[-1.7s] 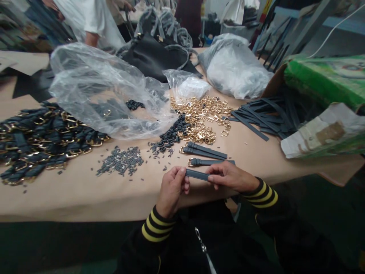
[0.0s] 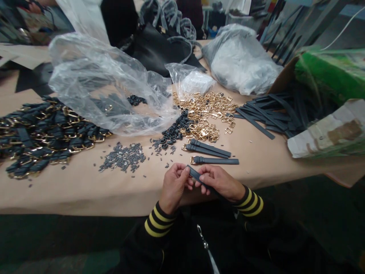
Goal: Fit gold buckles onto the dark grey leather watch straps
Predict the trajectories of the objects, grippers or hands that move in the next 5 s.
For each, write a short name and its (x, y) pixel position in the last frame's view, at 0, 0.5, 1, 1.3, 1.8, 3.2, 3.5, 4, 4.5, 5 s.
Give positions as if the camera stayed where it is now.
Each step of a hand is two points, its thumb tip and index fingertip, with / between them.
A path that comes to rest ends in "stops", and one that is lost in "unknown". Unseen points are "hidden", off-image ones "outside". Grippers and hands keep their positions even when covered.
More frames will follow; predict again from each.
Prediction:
dark grey leather strap: (209, 187) (197, 173) (197, 164) (207, 164) (200, 164) (203, 172) (198, 168) (216, 161) (218, 162) (208, 160)
small dark keeper loop: hidden hidden hidden hidden (181, 153) (197, 167) (194, 165) hidden hidden hidden
left hand: (191, 167)/(188, 169) (196, 176)/(197, 170) (194, 171)/(196, 173) (165, 153)/(170, 149) (180, 155)/(179, 156) (196, 169)/(196, 169) (200, 169)/(198, 171) (183, 137)/(184, 137) (180, 125)/(180, 128) (193, 159)/(191, 161)
right hand: (197, 178)/(197, 179) (195, 174)/(195, 175) (196, 167)/(195, 168) (200, 158)/(200, 160) (195, 160)/(194, 166) (202, 167)/(199, 171) (196, 168)/(196, 170) (207, 153)/(207, 161) (209, 150)/(209, 158) (200, 162)/(198, 164)

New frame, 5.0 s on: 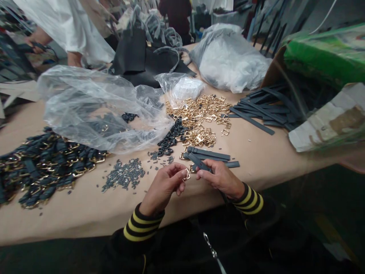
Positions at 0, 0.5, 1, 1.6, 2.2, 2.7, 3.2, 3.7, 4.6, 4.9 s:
dark grey leather strap: (205, 168) (204, 177) (201, 188) (196, 185) (193, 183) (196, 184) (197, 183) (199, 188) (203, 196) (207, 195)
gold buckle: (186, 174) (193, 182) (191, 181) (201, 189) (198, 189) (200, 187) (202, 188) (202, 190) (198, 200) (192, 194)
left hand: (189, 171)/(188, 172) (194, 181)/(193, 180) (191, 181)/(191, 176) (199, 184)/(195, 184) (199, 186)/(201, 185) (200, 188)/(200, 186) (199, 185)/(197, 182) (197, 191)/(200, 182) (194, 203)/(195, 199) (198, 196)/(192, 195)
right hand: (198, 172)/(196, 173) (194, 185)/(195, 187) (200, 186)/(199, 187) (202, 190)/(202, 188) (202, 189)/(198, 190) (203, 187)/(202, 188) (203, 188)/(206, 182) (203, 189)/(208, 185) (203, 202)/(204, 200) (203, 209)/(204, 198)

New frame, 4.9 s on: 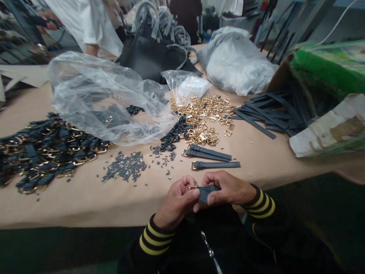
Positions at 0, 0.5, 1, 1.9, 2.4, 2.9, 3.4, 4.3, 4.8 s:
dark grey leather strap: (209, 191) (206, 184) (203, 167) (199, 160) (204, 168) (206, 166) (209, 175) (214, 185) (211, 183)
gold buckle: (194, 189) (190, 185) (180, 171) (180, 174) (188, 182) (193, 181) (187, 183) (191, 186) (195, 185)
small dark keeper loop: hidden hidden hidden (198, 167) (202, 177) (200, 179) (202, 179) (206, 185) (206, 184)
left hand: (200, 191)/(193, 190) (198, 187)/(198, 191) (188, 169)/(188, 176) (190, 172)/(189, 176) (199, 180)/(197, 185) (196, 179)/(201, 185) (199, 181)/(195, 185) (204, 184)/(199, 189) (206, 188)/(204, 195)
right hand: (204, 204)/(205, 194) (202, 186)/(206, 188) (189, 139)/(190, 142) (199, 169)/(202, 172) (202, 178)/(205, 175) (198, 183)/(200, 180) (210, 170)/(204, 165) (210, 188)/(218, 194) (209, 188)/(214, 194)

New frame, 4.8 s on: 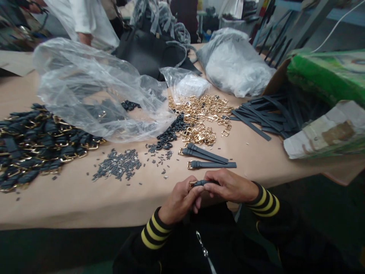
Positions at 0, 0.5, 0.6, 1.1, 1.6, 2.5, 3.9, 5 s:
dark grey leather strap: (208, 182) (204, 152) (205, 151) (229, 155) stops
dark grey leather strap: hidden hidden hidden hidden (208, 176) (190, 176) (199, 173) (198, 172)
gold buckle: (192, 184) hidden hidden hidden (203, 151) stops
left hand: (203, 187)/(201, 195) (194, 153)/(192, 146) (200, 156)/(196, 147) (219, 160)/(213, 147) (187, 161)/(190, 166) (191, 184)/(194, 177) (189, 168)/(186, 169) (195, 173)/(195, 171)
right hand: (206, 187)/(211, 193) (202, 157)/(197, 154) (204, 159)/(199, 156) (247, 122)/(247, 120) (211, 179)/(211, 184) (188, 181)/(190, 182) (200, 174)/(205, 183) (195, 173)/(193, 174)

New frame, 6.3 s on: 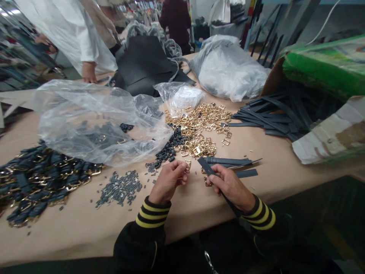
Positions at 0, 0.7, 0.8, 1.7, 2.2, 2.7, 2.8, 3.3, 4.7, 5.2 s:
dark grey leather strap: (220, 185) (211, 189) (210, 191) (210, 193) (206, 204) (214, 199) (214, 199) (205, 202) (201, 203) (204, 203)
gold buckle: (188, 165) (197, 193) (196, 194) (201, 204) (192, 200) (190, 200) (192, 201) (205, 203) stops
left hand: (189, 163)/(188, 170) (203, 192)/(201, 190) (201, 192)/(200, 193) (201, 203)/(203, 205) (192, 201)/(192, 198) (192, 201)/(189, 197) (192, 200)/(189, 196) (206, 202)/(200, 199) (205, 203)/(202, 201) (203, 206)/(204, 198)
right hand: (208, 176)/(207, 177) (201, 196)/(202, 196) (201, 198)/(203, 198) (202, 202)/(206, 204) (207, 204)/(207, 204) (214, 202)/(214, 200) (215, 202)/(215, 201) (208, 205)/(206, 196) (208, 205)/(207, 203) (207, 206)/(212, 201)

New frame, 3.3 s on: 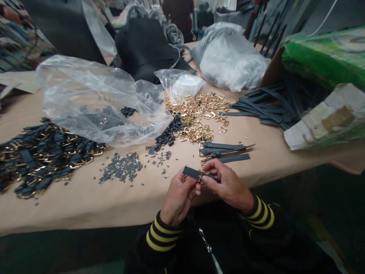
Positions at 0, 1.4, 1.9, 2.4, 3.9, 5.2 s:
dark grey leather strap: (200, 177) (196, 178) (199, 178) (204, 185) (190, 169) (203, 167)
gold buckle: (200, 177) (200, 181) (200, 179) (199, 185) (171, 175) (183, 181)
left hand: (200, 175)/(196, 175) (200, 178)/(197, 177) (198, 179)/(199, 174) (199, 187)/(198, 179) (181, 169)/(182, 176) (193, 179)/(194, 185)
right hand: (203, 178)/(201, 172) (202, 180)/(202, 178) (202, 181)/(206, 177) (202, 189)/(201, 188) (170, 144)/(170, 145) (198, 178)/(201, 178)

